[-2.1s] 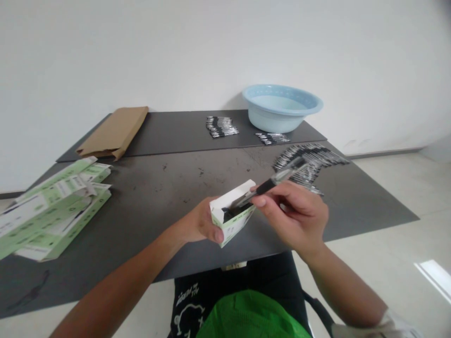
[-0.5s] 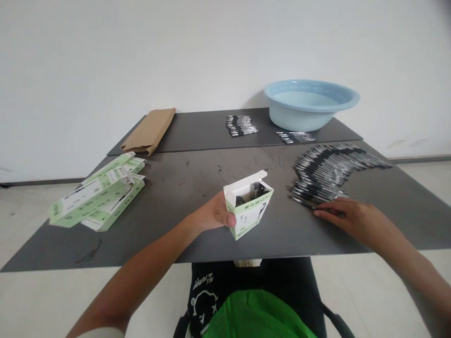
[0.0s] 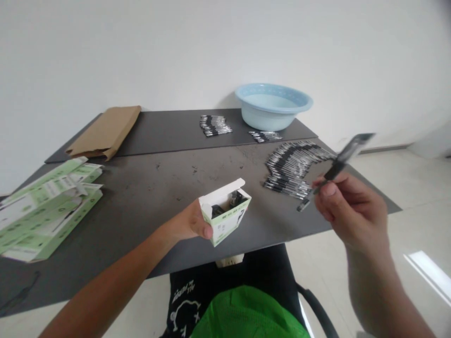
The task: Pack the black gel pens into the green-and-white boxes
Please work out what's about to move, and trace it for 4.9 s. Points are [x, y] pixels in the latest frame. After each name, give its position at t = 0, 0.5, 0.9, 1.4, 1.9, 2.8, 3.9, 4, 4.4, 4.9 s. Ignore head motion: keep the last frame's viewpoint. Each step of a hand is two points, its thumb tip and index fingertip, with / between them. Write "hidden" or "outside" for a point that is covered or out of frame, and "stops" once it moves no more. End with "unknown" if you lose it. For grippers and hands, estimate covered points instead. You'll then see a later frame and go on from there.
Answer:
green-and-white pen box: [225, 215] [224, 214] [222, 211] [223, 211] [224, 203] [221, 204] [218, 193] [217, 192] [222, 192] [222, 191]
black gel pen: [335, 170] [275, 185] [232, 189] [230, 188] hidden hidden hidden hidden hidden hidden
black gel pen: hidden hidden hidden hidden hidden hidden [290, 196] [302, 196] [286, 125] [261, 148]
left hand: [207, 238]/[238, 203] [213, 240]/[241, 198] [218, 229]/[231, 213] [213, 237]/[238, 210] [227, 241]/[238, 196] [218, 238]/[232, 192] unknown
right hand: [318, 187]/[311, 185] [246, 204]/[244, 197] [232, 200]/[232, 195] [233, 209]/[242, 188] [231, 204]/[230, 185] [268, 213]/[273, 195] [291, 198]/[287, 199] [294, 196]/[290, 197] [272, 145]/[268, 144] [238, 168]/[247, 162]

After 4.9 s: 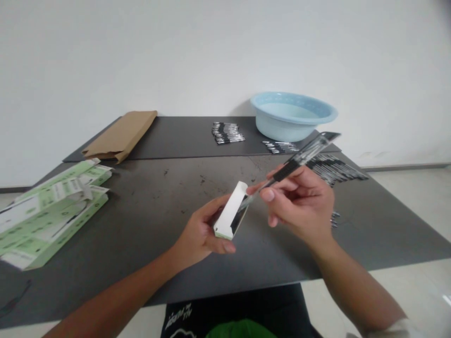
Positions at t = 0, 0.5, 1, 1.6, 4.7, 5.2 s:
green-and-white pen box: [233, 212] [232, 212] [233, 219] [239, 220] hidden hidden
black gel pen: [288, 169] [258, 190] [247, 200] [263, 200] hidden hidden
black gel pen: hidden hidden hidden hidden [385, 138] [343, 176]
left hand: [235, 254]/[239, 197] [242, 251]/[244, 201] [248, 263]/[253, 210] [248, 265]/[249, 208] unknown
right hand: [257, 193]/[268, 184] [242, 206]/[250, 200] [242, 215]/[249, 199] [254, 205]/[261, 172] [336, 190]/[326, 190] [273, 199]/[273, 205]

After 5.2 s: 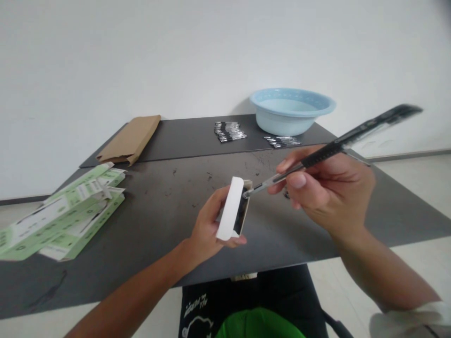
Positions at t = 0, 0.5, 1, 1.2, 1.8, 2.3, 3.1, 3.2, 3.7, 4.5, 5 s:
green-and-white pen box: hidden [237, 207] [230, 200] [229, 198] [237, 197] [235, 202] [232, 218] [233, 219] [230, 212] [233, 198] [234, 197]
black gel pen: [330, 150] [266, 168] [246, 170] [238, 170] [243, 166] [243, 174] hidden hidden hidden hidden hidden
right hand: [275, 175]/[276, 181] [245, 185]/[257, 191] [241, 182]/[237, 171] [247, 181]/[227, 141] [252, 169]/[246, 152] [244, 186]/[264, 187] [252, 208]/[232, 184] [251, 205]/[233, 186] [241, 198]/[233, 183] [248, 194]/[239, 184] [246, 188]/[239, 180]

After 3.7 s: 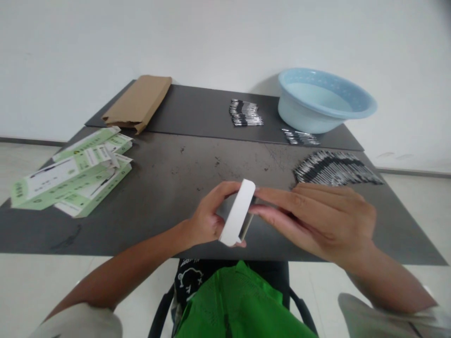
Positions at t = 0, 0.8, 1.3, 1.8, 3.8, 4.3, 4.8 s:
green-and-white pen box: [238, 214] [243, 200] [244, 198] [243, 208] [248, 206] [247, 203] [247, 199]
black gel pen: hidden hidden hidden [310, 207] [308, 219] [262, 212] [262, 190]
left hand: [245, 257]/[244, 187] [243, 245]/[246, 186] [245, 240]/[248, 186] [241, 243]/[240, 184] [245, 248]/[248, 190] [248, 243]/[251, 190] [253, 237]/[252, 190]
right hand: [258, 211]/[252, 196] [264, 208]/[256, 193] [263, 201]/[255, 187] [301, 208]/[302, 201] [286, 232]/[294, 208] [256, 218]/[260, 211] [260, 205]/[262, 186]

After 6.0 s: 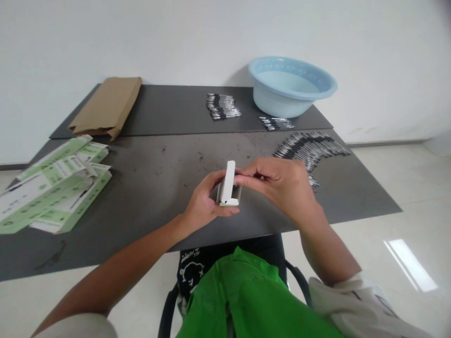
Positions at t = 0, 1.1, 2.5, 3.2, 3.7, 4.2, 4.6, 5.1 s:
green-and-white pen box: [229, 186] [218, 186] [212, 195] [231, 205] [231, 204] [230, 200] [231, 192] [233, 191]
black gel pen: hidden [305, 185] [289, 185] [340, 212] [257, 201] [250, 177] [245, 178] [247, 179]
left hand: [240, 214]/[231, 176] [226, 206]/[211, 164] [197, 209]/[227, 190] [210, 229]/[242, 204] [214, 231]/[244, 201] [224, 225]/[246, 192] [233, 222]/[241, 181] [236, 225]/[239, 182]
right hand: [234, 180]/[240, 180] [308, 182]/[310, 174] [289, 186]/[287, 185] [323, 218]/[331, 202] [248, 203]/[255, 201] [246, 182]/[253, 177] [242, 181]/[250, 178] [248, 186]/[252, 168]

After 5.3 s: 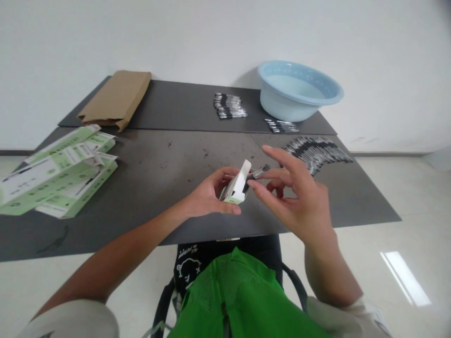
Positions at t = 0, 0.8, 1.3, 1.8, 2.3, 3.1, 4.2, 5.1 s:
black gel pen: [255, 175] [255, 185] [254, 186] hidden hidden hidden hidden hidden
left hand: [240, 217]/[242, 177] [241, 223]/[244, 182] [243, 225]/[245, 182] [243, 221]/[242, 178] [246, 218]/[240, 179] [245, 220]/[240, 179] [232, 209]/[241, 181] [227, 184]/[226, 174]
right hand: [254, 186]/[258, 156] [249, 192]/[256, 189] [250, 196]/[252, 176] [252, 184]/[256, 175] [250, 188]/[253, 188] [251, 184]/[249, 182] [246, 194]/[244, 177] [240, 185]/[238, 187]

